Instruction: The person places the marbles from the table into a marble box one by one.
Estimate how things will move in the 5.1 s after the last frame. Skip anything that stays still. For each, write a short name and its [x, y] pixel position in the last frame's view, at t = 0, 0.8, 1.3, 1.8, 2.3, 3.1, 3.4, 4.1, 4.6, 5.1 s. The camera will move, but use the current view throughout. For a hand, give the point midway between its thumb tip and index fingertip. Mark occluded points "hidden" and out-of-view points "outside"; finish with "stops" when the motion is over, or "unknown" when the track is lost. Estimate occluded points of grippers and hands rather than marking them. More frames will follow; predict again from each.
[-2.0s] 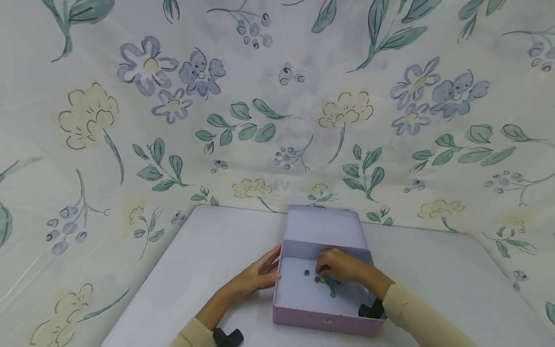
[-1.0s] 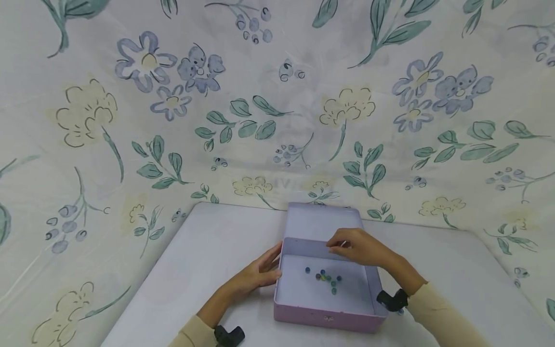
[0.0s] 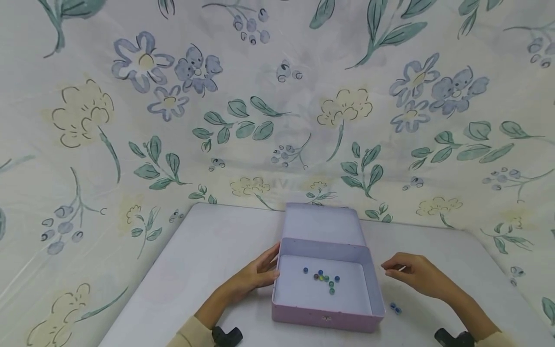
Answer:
blue glass marble: [393, 306] [393, 306] [389, 304] [389, 302] [390, 282] [364, 253] [347, 250] [324, 255] [319, 263] [323, 266]
right hand: [368, 269] [372, 303] [372, 305] [371, 299] [374, 283] [347, 256] [332, 252] [310, 257] [305, 264] [307, 268]

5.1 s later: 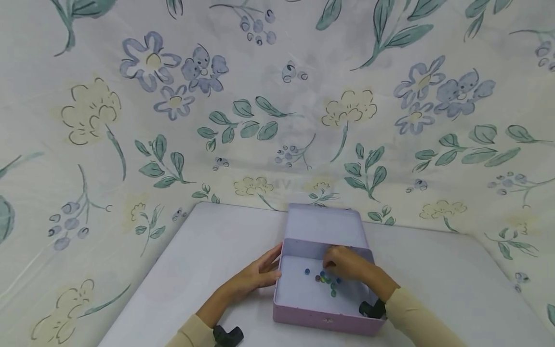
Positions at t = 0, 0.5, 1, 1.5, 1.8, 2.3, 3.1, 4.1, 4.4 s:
right hand: [309, 268] [310, 272] [309, 268] [310, 245] [326, 245] [356, 254] [380, 294] [379, 309] [380, 308]

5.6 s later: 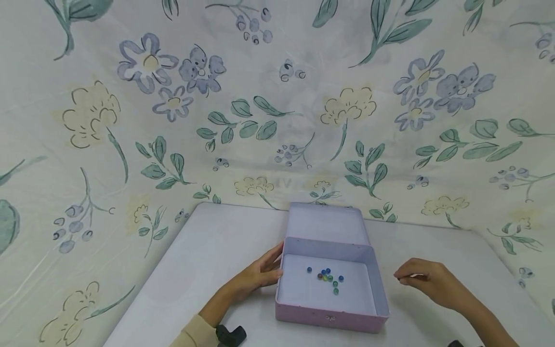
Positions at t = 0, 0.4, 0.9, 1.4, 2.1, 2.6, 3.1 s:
blue glass marble: [398, 279] [373, 263] [347, 250] [328, 248] [316, 256] [316, 263] [315, 270]
right hand: [381, 278] [358, 263] [332, 252] [313, 249] [302, 257] [302, 264] [300, 270]

